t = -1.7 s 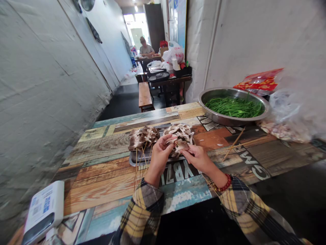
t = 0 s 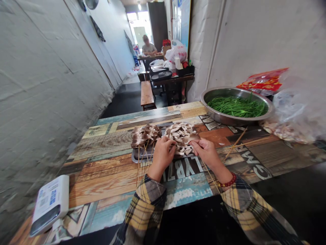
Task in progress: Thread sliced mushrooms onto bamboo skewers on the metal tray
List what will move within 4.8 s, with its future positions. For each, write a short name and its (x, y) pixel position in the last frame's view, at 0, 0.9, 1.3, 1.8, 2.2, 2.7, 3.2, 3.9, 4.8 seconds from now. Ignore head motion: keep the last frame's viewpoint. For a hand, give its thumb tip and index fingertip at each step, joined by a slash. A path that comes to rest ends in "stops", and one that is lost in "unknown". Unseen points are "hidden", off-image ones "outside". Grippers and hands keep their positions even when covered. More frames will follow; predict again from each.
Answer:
bamboo skewer with mushroom slices: (204, 164) (201, 162) (199, 162) (196, 162) (195, 162) (194, 162) (193, 159) (189, 157) (185, 148)
oyster mushroom slice: (193, 137) (190, 140) (189, 141) (186, 145) (185, 145) hidden hidden hidden hidden
oyster mushroom slice: (174, 144) (169, 139) (169, 141) (172, 141) (174, 142) (176, 143) (180, 145) (176, 142) (177, 138)
left hand: (176, 146)/(178, 146) (170, 136)/(169, 139) (171, 138)/(168, 137) (172, 139)/(171, 138) (175, 140)/(172, 139) (176, 142)/(175, 141) (179, 144)/(179, 143) (174, 138)/(175, 144) (179, 136)/(177, 140)
right hand: (192, 142)/(189, 146) (188, 146)/(187, 150) (187, 147)/(186, 153) (184, 151)/(183, 157) (183, 151)/(183, 156) (183, 150)/(183, 156) (184, 148)/(184, 154) (183, 150)/(182, 155) (196, 142)/(193, 144)

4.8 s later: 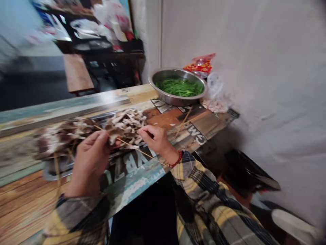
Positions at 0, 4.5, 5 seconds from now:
bamboo skewer with mushroom slices: (126, 144) (142, 154) (138, 162)
oyster mushroom slice: (113, 134) (124, 140) (118, 147)
left hand: (114, 131)/(115, 137) (124, 138)/(122, 143) (116, 140)/(118, 146)
right hand: (140, 133)/(138, 136) (233, 185)/(235, 179) (207, 153)/(204, 148)

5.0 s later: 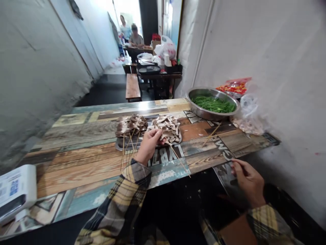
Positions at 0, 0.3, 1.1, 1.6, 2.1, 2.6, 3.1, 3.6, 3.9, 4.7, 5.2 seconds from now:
bamboo skewer with mushroom slices: (173, 151) (169, 146) (167, 144) (167, 144) (176, 148) (184, 150) (183, 150) (181, 149) (181, 149) (176, 148) (176, 149)
oyster mushroom slice: (163, 136) (160, 134) (157, 133) (158, 134) (168, 131) (177, 126) (175, 126) (173, 127) (172, 128) (167, 133) (167, 133)
oyster mushroom slice: hidden hidden hidden hidden hidden hidden (157, 137) (154, 129) (153, 130) (150, 130) (147, 129)
left hand: (164, 130)/(162, 136) (160, 130)/(161, 135) (157, 129)/(158, 133) (158, 130)/(157, 135) (151, 126)/(154, 127) (152, 133)/(154, 135) (155, 141)/(159, 140) (155, 130)/(155, 129) (154, 129)/(155, 128) (152, 129)/(150, 125) (149, 128)/(145, 124)
right hand: (234, 165)/(231, 161) (176, 145)/(173, 143) (161, 138)/(158, 140) (161, 138)/(159, 143) (167, 132)/(165, 137) (175, 127)/(172, 131) (174, 127)/(171, 132) (172, 129)/(169, 134) (171, 130)/(168, 134) (166, 135)/(164, 140) (165, 136)/(164, 142)

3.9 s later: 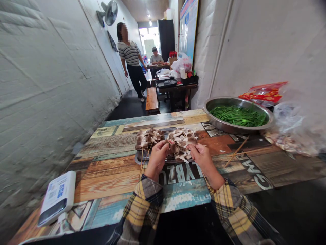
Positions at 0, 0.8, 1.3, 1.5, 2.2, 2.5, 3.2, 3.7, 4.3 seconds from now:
bamboo skewer with mushroom slices: (200, 168) (195, 166) (194, 167) (193, 167) (191, 168) (191, 167) (191, 168) (193, 165) (191, 164)
oyster mushroom slice: (190, 143) (185, 148) (184, 149) (182, 151) (181, 153) (180, 152) (181, 151) hidden hidden
left hand: (171, 144)/(172, 143) (169, 144)/(168, 140) (167, 143)/(163, 138) (166, 142)/(164, 142) (166, 142)/(165, 141) (166, 142)/(165, 142) (168, 143)/(167, 143) (172, 144)/(172, 143) (172, 144)/(173, 145)
right hand: (189, 145)/(186, 149) (184, 151)/(182, 156) (183, 152)/(182, 158) (180, 155)/(183, 163) (179, 156)/(183, 164) (179, 156)/(183, 165) (180, 155)/(184, 164) (182, 153)/(180, 159) (180, 155)/(182, 161)

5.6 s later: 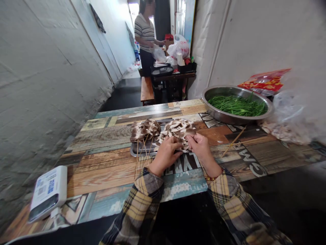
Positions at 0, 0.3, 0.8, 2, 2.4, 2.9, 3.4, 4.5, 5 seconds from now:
bamboo skewer with mushroom slices: (198, 156) (197, 158) (189, 157) (189, 158) (188, 158) (188, 158) (188, 157) (190, 156) (194, 154)
oyster mushroom slice: (190, 134) (188, 134) (179, 143) (178, 144) (178, 144) (177, 145) (178, 144) hidden hidden
oyster mushroom slice: (180, 146) (170, 135) (163, 132) (162, 133) (163, 133) (164, 134) (168, 135) (174, 140) (185, 138)
left hand: (182, 152)/(185, 148) (172, 138)/(172, 140) (164, 134)/(165, 133) (162, 134)/(162, 133) (162, 134)/(162, 134) (164, 135)/(164, 136) (166, 134)/(169, 134) (172, 137)/(171, 142) (171, 137)/(172, 137)
right hand: (186, 136)/(189, 144) (186, 137)/(187, 145) (177, 148)/(180, 155) (177, 148)/(179, 155) (177, 148)/(178, 154) (177, 148)/(178, 155) (177, 147)/(179, 154) (177, 146)/(181, 154) (182, 141)/(185, 148)

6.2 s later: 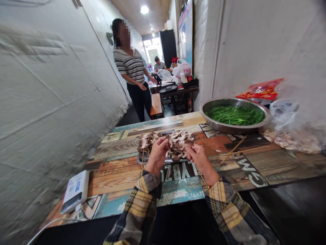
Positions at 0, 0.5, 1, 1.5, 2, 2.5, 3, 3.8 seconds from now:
bamboo skewer with mushroom slices: (196, 164) (190, 166) (188, 166) (188, 166) (188, 166) (188, 166) (188, 166) (188, 162)
oyster mushroom slice: (187, 146) (181, 151) (180, 152) (180, 151) (180, 152) (180, 151) (181, 151) (180, 148)
left hand: (170, 140)/(168, 139) (165, 140)/(165, 138) (166, 140)/(166, 136) (165, 141)/(165, 139) (165, 141)/(164, 140) (166, 142)/(165, 142) (168, 143)/(167, 143) (173, 143)/(175, 142)
right hand: (185, 146)/(186, 153) (179, 154)/(181, 160) (177, 155)/(181, 161) (178, 155)/(181, 161) (178, 155)/(180, 160) (178, 154)/(181, 161) (179, 153)/(181, 160) (178, 152)/(179, 157)

